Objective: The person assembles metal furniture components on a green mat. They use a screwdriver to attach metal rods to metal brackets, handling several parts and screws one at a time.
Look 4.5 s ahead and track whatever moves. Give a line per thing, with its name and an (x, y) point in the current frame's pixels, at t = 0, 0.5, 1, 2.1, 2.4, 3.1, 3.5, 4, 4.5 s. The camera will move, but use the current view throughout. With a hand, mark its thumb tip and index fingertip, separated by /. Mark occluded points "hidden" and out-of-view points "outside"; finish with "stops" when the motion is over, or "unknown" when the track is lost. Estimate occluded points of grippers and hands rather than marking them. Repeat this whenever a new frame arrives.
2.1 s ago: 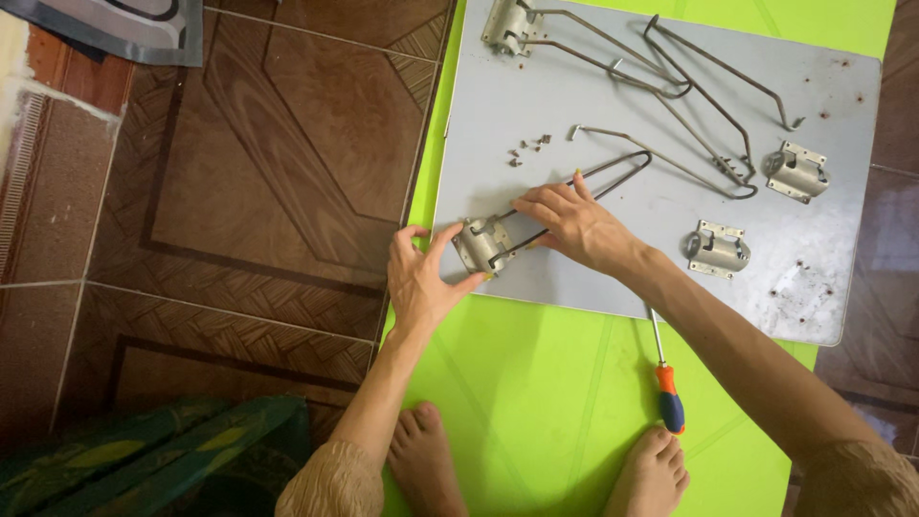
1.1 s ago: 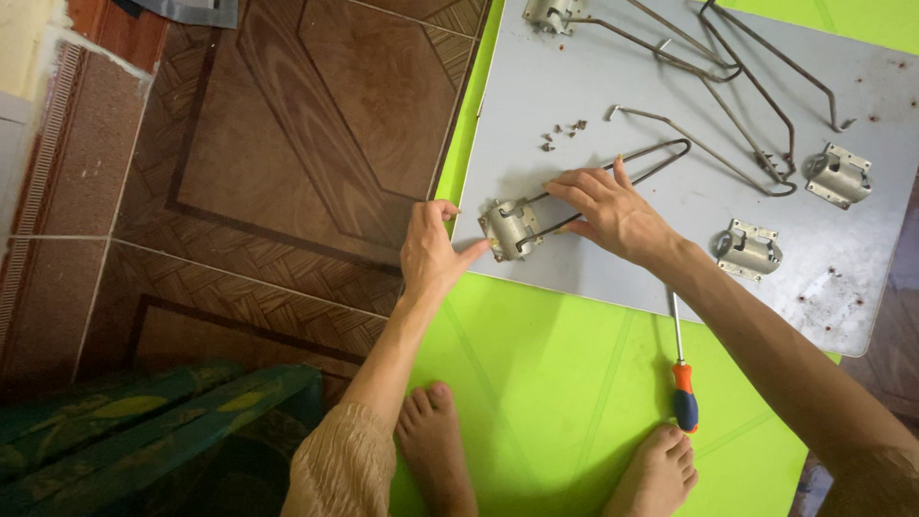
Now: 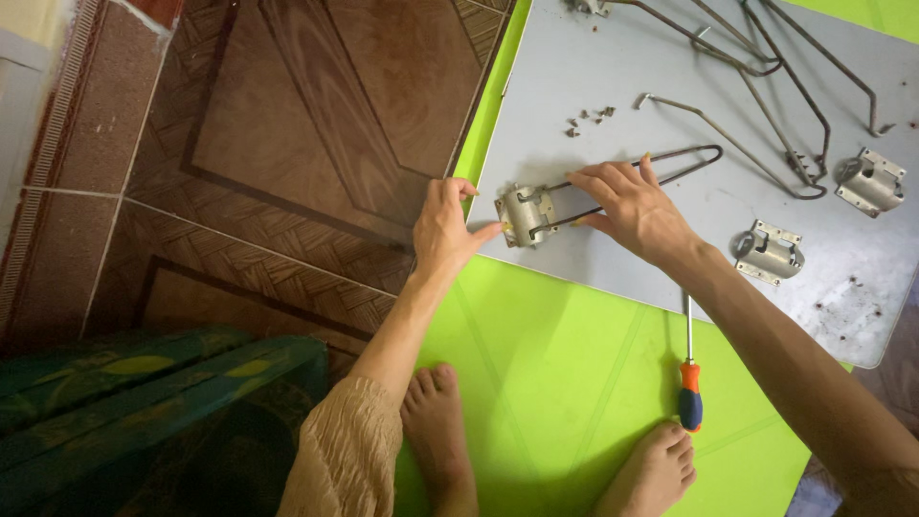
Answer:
orange and blue screwdriver: (691, 375) (691, 375) (691, 375) (685, 380) (688, 370) (654, 287) (653, 287) (661, 282) (667, 280)
small screw: (572, 132) (572, 132) (572, 132) (568, 140) (566, 143) (616, 135) (606, 137) (589, 140) (571, 153)
left hand: (498, 227)/(467, 188) (498, 226)/(466, 189) (498, 227)/(467, 189) (567, 154)/(561, 136) (570, 151)/(573, 140) (603, 143)/(613, 142) (597, 141)/(608, 140) (581, 144)/(595, 150) (561, 153)/(572, 161)
right hand: (587, 224)/(572, 177) (587, 227)/(573, 177) (588, 227)/(573, 179) (668, 383)/(703, 388) (673, 375)/(701, 375) (641, 296)/(662, 286) (642, 294)/(663, 284) (654, 290)/(662, 283) (653, 287)/(677, 258)

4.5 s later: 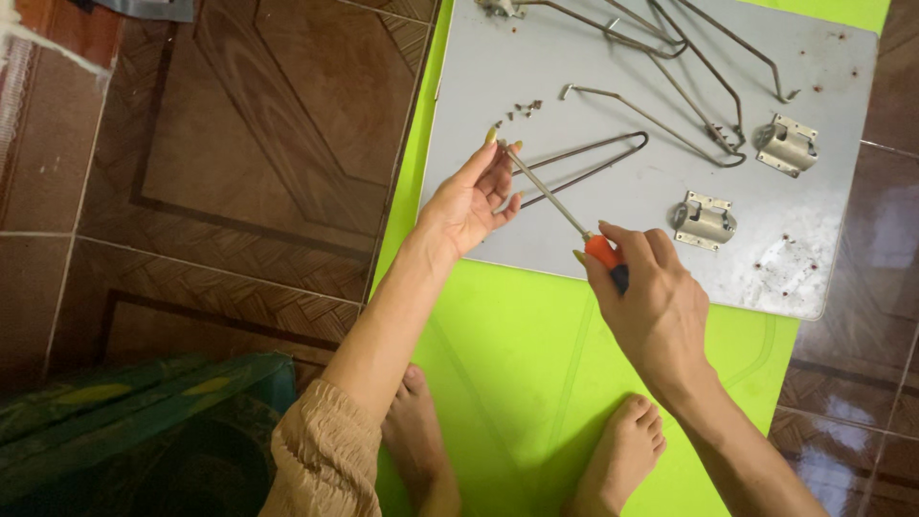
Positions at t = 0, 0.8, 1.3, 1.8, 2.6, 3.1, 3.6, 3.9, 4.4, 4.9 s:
orange and blue screwdriver: (597, 248) (560, 211) (473, 146) (431, 148) (407, 176) (432, 182) (447, 167) (445, 173) (441, 177) (433, 170)
small screw: (503, 144) (456, 142) hidden hidden hidden hidden hidden hidden hidden hidden
left hand: (494, 145)/(507, 152) (453, 145)/(461, 156) (444, 202)/(440, 169) (455, 185)/(456, 169) (447, 189)/(452, 173) (454, 189)/(448, 187) (469, 191)/(460, 168) (470, 190)/(458, 150) (463, 186)/(450, 149) (474, 243)/(440, 178)
right hand: (587, 258)/(605, 228) (581, 238)/(601, 208) (453, 154)/(481, 129) (417, 146)/(450, 132) (433, 188)/(420, 164) (425, 192)/(431, 149) (426, 178)/(480, 150) (448, 191)/(468, 161) (463, 180)/(435, 161) (433, 193)/(463, 160)

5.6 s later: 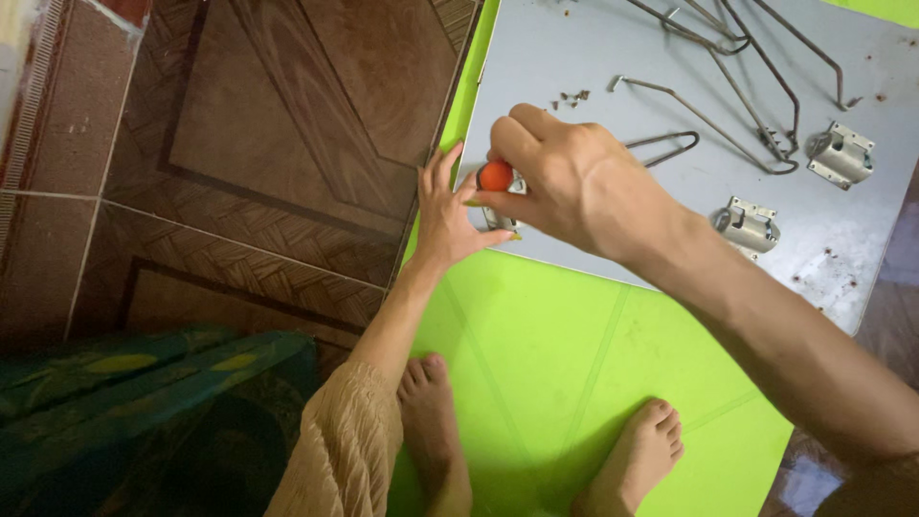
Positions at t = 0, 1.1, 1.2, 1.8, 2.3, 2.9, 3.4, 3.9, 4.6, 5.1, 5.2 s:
orange and blue screwdriver: (494, 177) (488, 180) (490, 180) (500, 166) (466, 157) (537, 108) (742, 169) (763, 186) (717, 197) (694, 207) (677, 209)
small screw: hidden hidden hidden hidden hidden hidden (526, 124) (536, 96) (537, 113) (530, 105) (523, 104)
left hand: (508, 236)/(484, 169) (507, 236)/(483, 169) (507, 236)/(482, 173) (504, 236)/(486, 169) (505, 235)/(487, 181) (505, 233)/(486, 164) (541, 129)/(533, 112) (528, 100)/(536, 99) (527, 106)/(545, 105) (523, 103)/(541, 100) (513, 103)/(531, 98)
right hand: (477, 195)/(512, 167) (468, 192)/(513, 162) (477, 172)/(519, 163) (500, 191)/(495, 165) (448, 168)/(484, 142) (511, 101)/(565, 100) (857, 134)/(854, 164) (898, 182)/(856, 214) (822, 229)/(832, 224) (750, 265)/(799, 237) (715, 265)/(776, 239)

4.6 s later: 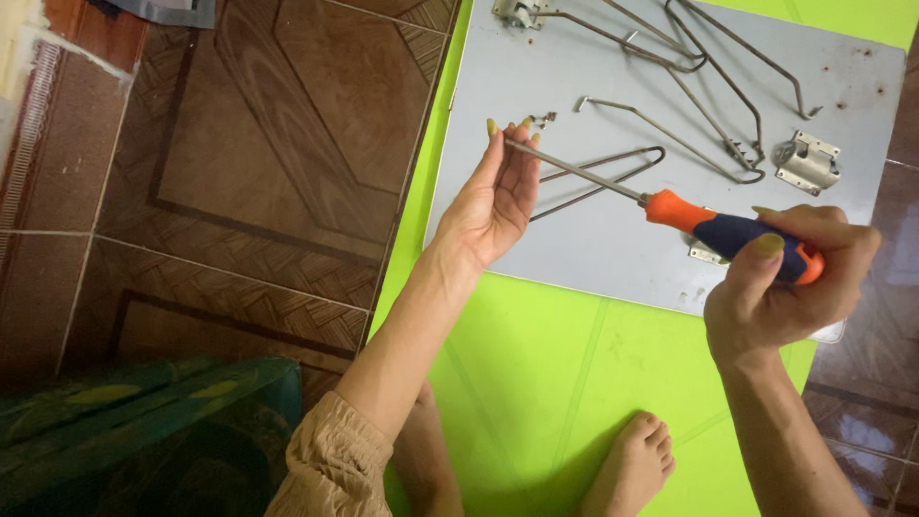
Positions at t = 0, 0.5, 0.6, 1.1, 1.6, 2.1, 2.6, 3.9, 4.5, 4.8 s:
orange and blue screwdriver: (672, 211) (650, 221) (633, 224) (595, 197) (526, 199) (506, 200) (499, 196) (504, 201) (498, 211) (499, 211)
small screw: (504, 139) (496, 132) (490, 131) (462, 143) hidden hidden hidden hidden hidden hidden
left hand: (494, 133)/(512, 131) (489, 131)/(506, 126) (480, 131)/(498, 125) (438, 153)/(483, 156) (510, 245)/(507, 217) (500, 238)/(493, 227) (492, 236)/(496, 223) (511, 228)/(497, 195) (501, 236)/(476, 216) (498, 248)/(495, 202)
right hand: (766, 238)/(781, 232) (701, 274)/(751, 246) (669, 276)/(728, 249) (634, 222)/(682, 203) (510, 188)/(539, 178) (482, 198)/(517, 192) (479, 214)/(497, 179) (476, 199)/(534, 189) (460, 216)/(523, 198) (490, 235)/(516, 206)

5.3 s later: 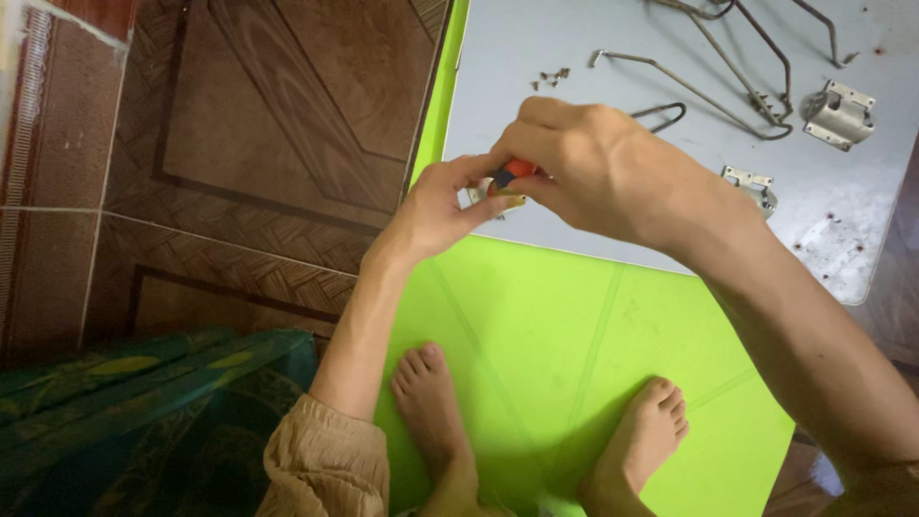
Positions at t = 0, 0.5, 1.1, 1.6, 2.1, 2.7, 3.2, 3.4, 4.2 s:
orange and blue screwdriver: (513, 172) (509, 185) (500, 188) (507, 172) (507, 188) (511, 196) (514, 202) (508, 196) (587, 180)
left hand: (514, 210)/(513, 171) (503, 205)/(500, 166) (510, 208)/(501, 178) (502, 209)/(496, 178) (495, 212)/(496, 188) (501, 216)/(506, 184) (498, 221)/(504, 200) (496, 211)/(502, 187) (512, 133)/(516, 123)
right hand: (514, 191)/(515, 168) (519, 200)/(498, 175) (508, 215)/(482, 180) (501, 195)/(523, 175) (514, 211)/(510, 179) (534, 227)/(486, 188) (492, 190)/(533, 185) (519, 224)/(480, 177) (583, 188)/(608, 148)

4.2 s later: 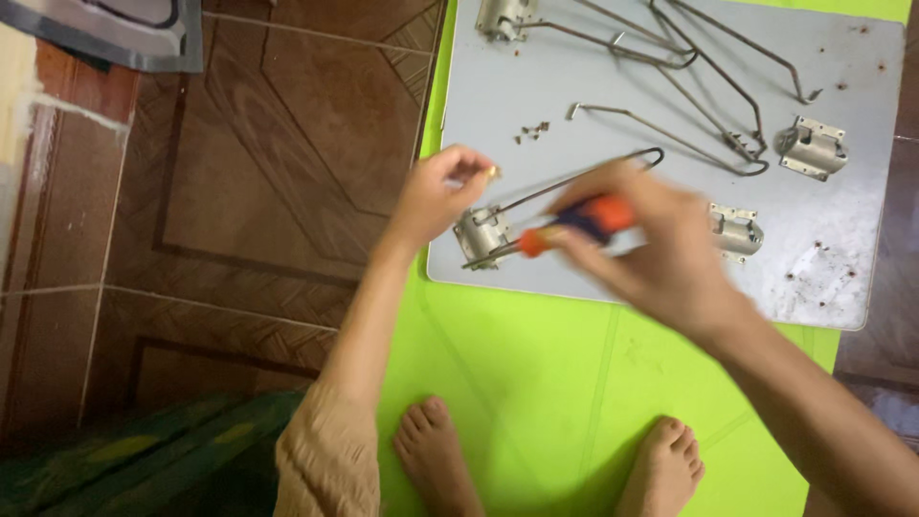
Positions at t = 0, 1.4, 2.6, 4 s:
orange and blue screwdriver: (557, 233) (717, 179) (720, 192) (590, 158)
small screw: hidden (528, 168) (514, 178) (495, 203)
left hand: (489, 180)/(493, 171) (515, 171)/(521, 164) (509, 189)/(500, 171) (478, 194)/(475, 165)
right hand: (555, 240)/(574, 202) (831, 158)/(797, 172) (843, 180)/(814, 189) (598, 127)/(631, 111)

